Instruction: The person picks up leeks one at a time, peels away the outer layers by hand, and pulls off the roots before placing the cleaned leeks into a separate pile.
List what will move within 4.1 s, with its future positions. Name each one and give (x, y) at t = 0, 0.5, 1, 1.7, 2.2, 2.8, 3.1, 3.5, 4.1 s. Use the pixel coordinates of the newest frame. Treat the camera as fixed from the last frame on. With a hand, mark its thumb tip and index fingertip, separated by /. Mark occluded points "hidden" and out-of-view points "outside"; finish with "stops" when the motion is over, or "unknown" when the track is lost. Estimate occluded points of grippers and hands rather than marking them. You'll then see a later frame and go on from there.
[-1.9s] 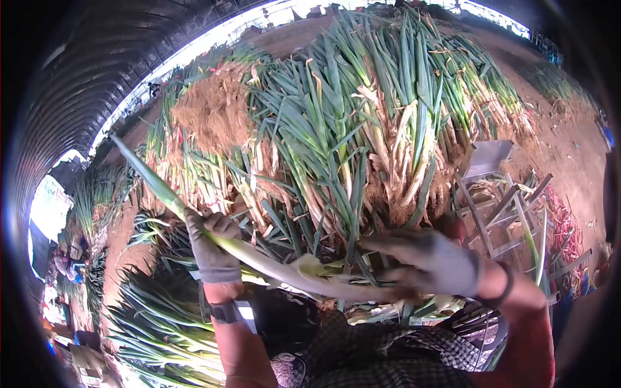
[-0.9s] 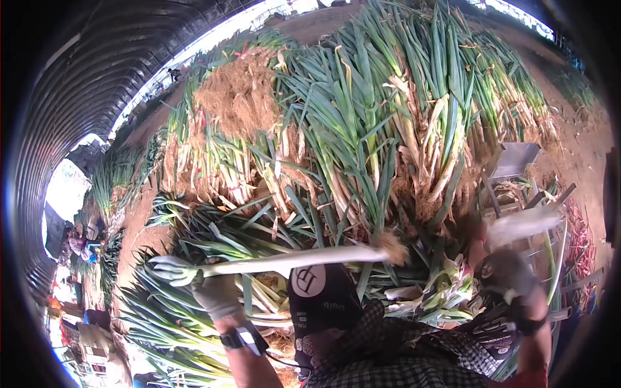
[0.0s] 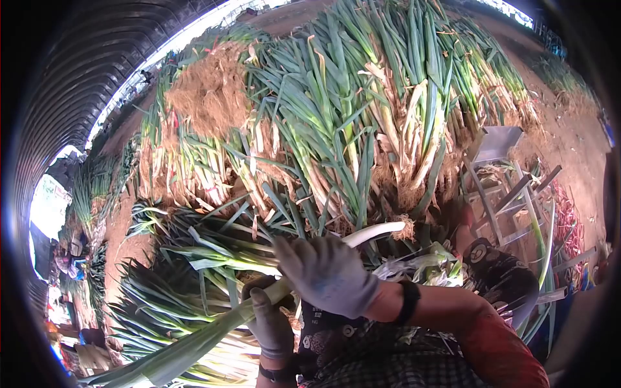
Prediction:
long leek with thick white stalk: (270, 295) (285, 300) (285, 299) (270, 304) (273, 303) (283, 309) (284, 312) (285, 322) (309, 327)
left hand: (255, 291)/(270, 282) (281, 300)/(280, 295) (278, 307)/(272, 297) (263, 309)/(253, 300) (270, 299)/(271, 295) (277, 312)/(272, 308) (298, 326)/(272, 307) (299, 348)/(274, 330) (312, 359)/(311, 348)
right hand: (290, 264)/(292, 239) (307, 224)/(313, 216) (352, 243)/(353, 241) (384, 244)/(379, 228) (376, 254)/(375, 226) (358, 257)/(359, 241) (364, 266)/(363, 258) (416, 216)/(420, 204) (366, 252)/(370, 244)

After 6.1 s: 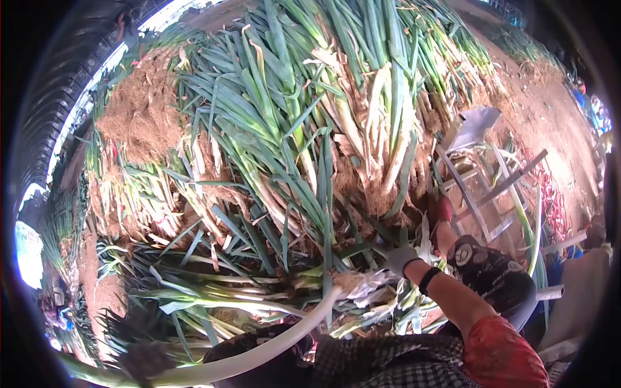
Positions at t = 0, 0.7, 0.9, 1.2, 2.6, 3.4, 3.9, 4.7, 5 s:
long leek with thick white stalk: (180, 375) (138, 329) (130, 347) (256, 308) (252, 287) (244, 272) (238, 284) (224, 250) (266, 249)
slender leek with green leaves: (306, 160) (319, 216) (321, 164) (330, 234) (321, 284) (327, 277) (330, 279) (320, 239) (308, 214)
left hand: (145, 378)/(148, 369) (121, 317)/(125, 313) (152, 330)/(152, 324) (307, 305)/(305, 279) (317, 304)/(306, 265) (305, 294)/(298, 255) (310, 320)/(307, 253) (286, 261)/(288, 233) (317, 267)/(321, 238)
right hand: (382, 267)/(386, 260) (320, 237)/(315, 218) (319, 195)/(330, 182) (355, 288)/(351, 278) (340, 315)/(314, 298) (385, 287)/(373, 279) (357, 324)/(342, 308) (365, 342)/(350, 320) (358, 315)/(343, 294)

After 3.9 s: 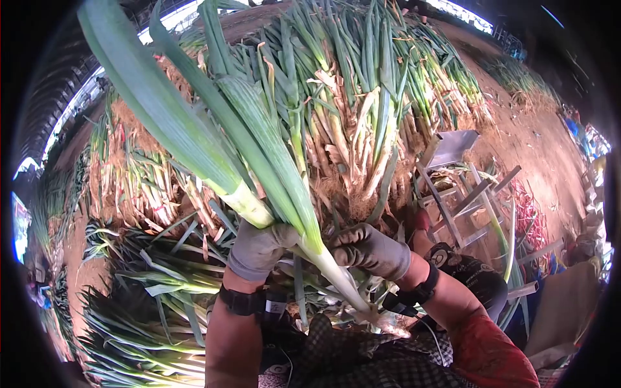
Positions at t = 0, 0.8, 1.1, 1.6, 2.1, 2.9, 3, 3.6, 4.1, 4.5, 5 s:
long leek with thick white stalk: (248, 208) (243, 184) (270, 194) (263, 207) (230, 204) (218, 182) (203, 189) (102, 243) (114, 257) (150, 267) (162, 269)
slender leek with green leaves: (312, 244) (308, 210) (302, 191) (292, 202) (264, 193) (227, 171) (196, 186) (126, 226) (134, 242) (171, 244) (181, 248)
left hand: (296, 235)/(298, 196) (285, 193)/(288, 179) (305, 208)/(309, 191) (302, 209)/(300, 198) (265, 211)/(264, 188) (238, 179)/(258, 173) (212, 182)/(226, 173) (113, 222)/(116, 222) (128, 236)/(129, 237) (174, 247)/(171, 244) (195, 247)/(187, 243)
right hand: (332, 265)/(320, 258) (338, 285)/(326, 269) (332, 245)/(322, 238) (319, 225)/(319, 222) (369, 230)/(369, 233) (337, 300)/(316, 290) (363, 304)/(343, 299) (469, 299)/(460, 283) (282, 277)/(277, 240) (244, 253)/(247, 240) (266, 264)/(268, 257)

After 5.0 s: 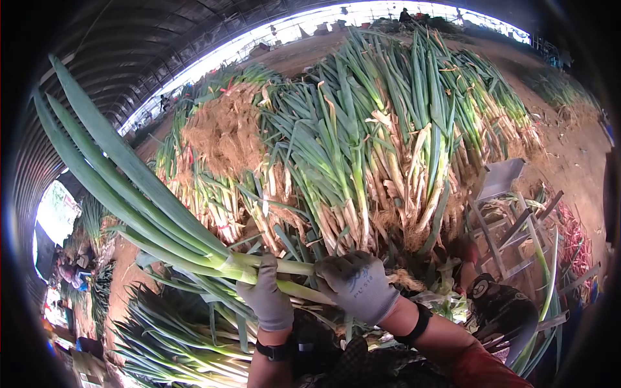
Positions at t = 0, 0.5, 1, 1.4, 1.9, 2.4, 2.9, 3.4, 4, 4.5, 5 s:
long leek with thick white stalk: (238, 272) (226, 273) (208, 271) (198, 303) (228, 345) (225, 361) (228, 366) (229, 367) (217, 354) (211, 352) (159, 291)
slender leek with green leaves: (250, 261) (235, 263) (219, 262) (209, 290) (238, 331) (227, 346) (234, 350) (234, 353) (228, 339) (226, 336) (180, 281)
left hand: (269, 258)/(262, 255) (246, 258)/(241, 259) (228, 255)/(229, 258) (222, 289)/(204, 276) (252, 327)/(236, 320) (248, 339)/(228, 332) (250, 344)/(234, 336) (256, 349)/(231, 339) (239, 337)/(223, 326) (230, 336)/(218, 326) (173, 278)/(171, 268)
right hand: (324, 276)/(326, 271) (370, 255)/(371, 252) (319, 280)/(324, 259) (313, 303)/(311, 293) (292, 280)/(299, 277) (310, 308)/(308, 295) (302, 279)/(307, 273) (309, 326)/(305, 318) (377, 308)/(377, 301) (422, 299)/(425, 289) (385, 302)/(384, 294)

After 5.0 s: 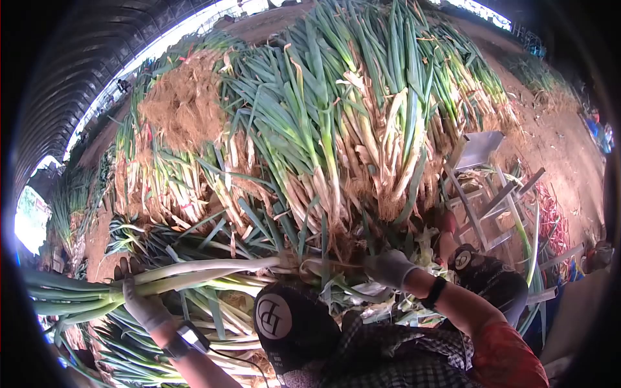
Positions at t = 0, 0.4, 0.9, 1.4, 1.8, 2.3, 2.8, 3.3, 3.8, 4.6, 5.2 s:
long leek with thick white stalk: (118, 294) (179, 284) (211, 290) (205, 272) hidden hidden hidden hidden hidden hidden hidden
slender leek with green leaves: (138, 278) (194, 279) (221, 284) (215, 265) hidden hidden hidden hidden hidden hidden hidden
leek with broad drooping leaves: (330, 157) (330, 157) (330, 157) (331, 125) (375, 161) (388, 209) (351, 219) (322, 217) (305, 207) (359, 138) (321, 149)
left hand: (131, 275)/(128, 263) (181, 269)/(181, 265) (206, 275)/(206, 276) (200, 259)/(197, 258) (275, 194)/(279, 193) (385, 213)/(385, 207) (341, 221)/(341, 215) (315, 227)/(320, 216) (295, 218)/(289, 205) (324, 267)/(335, 267) (369, 208)/(374, 220)
right hand: (367, 279)/(365, 269) (362, 257)/(366, 254) (329, 185)/(338, 182) (339, 164)/(339, 163) (406, 261)/(402, 235) (438, 282)/(442, 249) (433, 284)/(427, 283) (410, 320)/(402, 295) (385, 310)/(395, 290) (451, 257)/(428, 261) (435, 271)/(412, 286)

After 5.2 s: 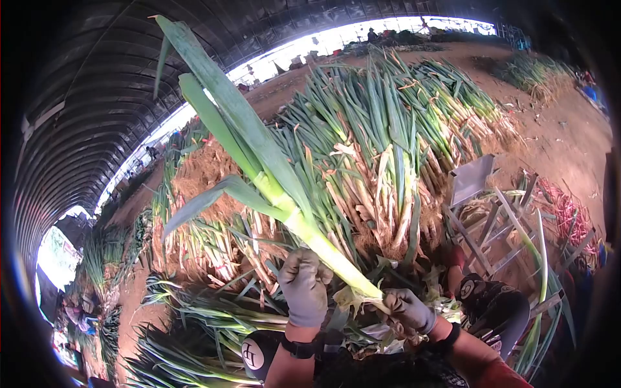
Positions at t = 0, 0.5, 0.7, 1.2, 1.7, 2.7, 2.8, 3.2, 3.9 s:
leek with broad drooping leaves: (296, 221) (298, 228) (306, 204) (300, 222) (302, 217) (234, 252) (224, 260) (229, 268) (229, 267)
left hand: (308, 255)/(315, 262) (318, 263)/(324, 255) (350, 292)/(354, 288) (336, 271)/(336, 269) (344, 295)/(345, 291) (246, 244)/(253, 246) (230, 249)/(233, 251) (235, 260)/(240, 262) (232, 259)/(247, 263)
right hand: (390, 298)/(381, 312) (394, 300)/(378, 309) (401, 292)/(393, 303) (390, 302)/(388, 308) (405, 292)/(395, 303) (334, 303)/(318, 293) (352, 312)/(340, 302) (337, 303)/(335, 293) (340, 266)/(340, 265)

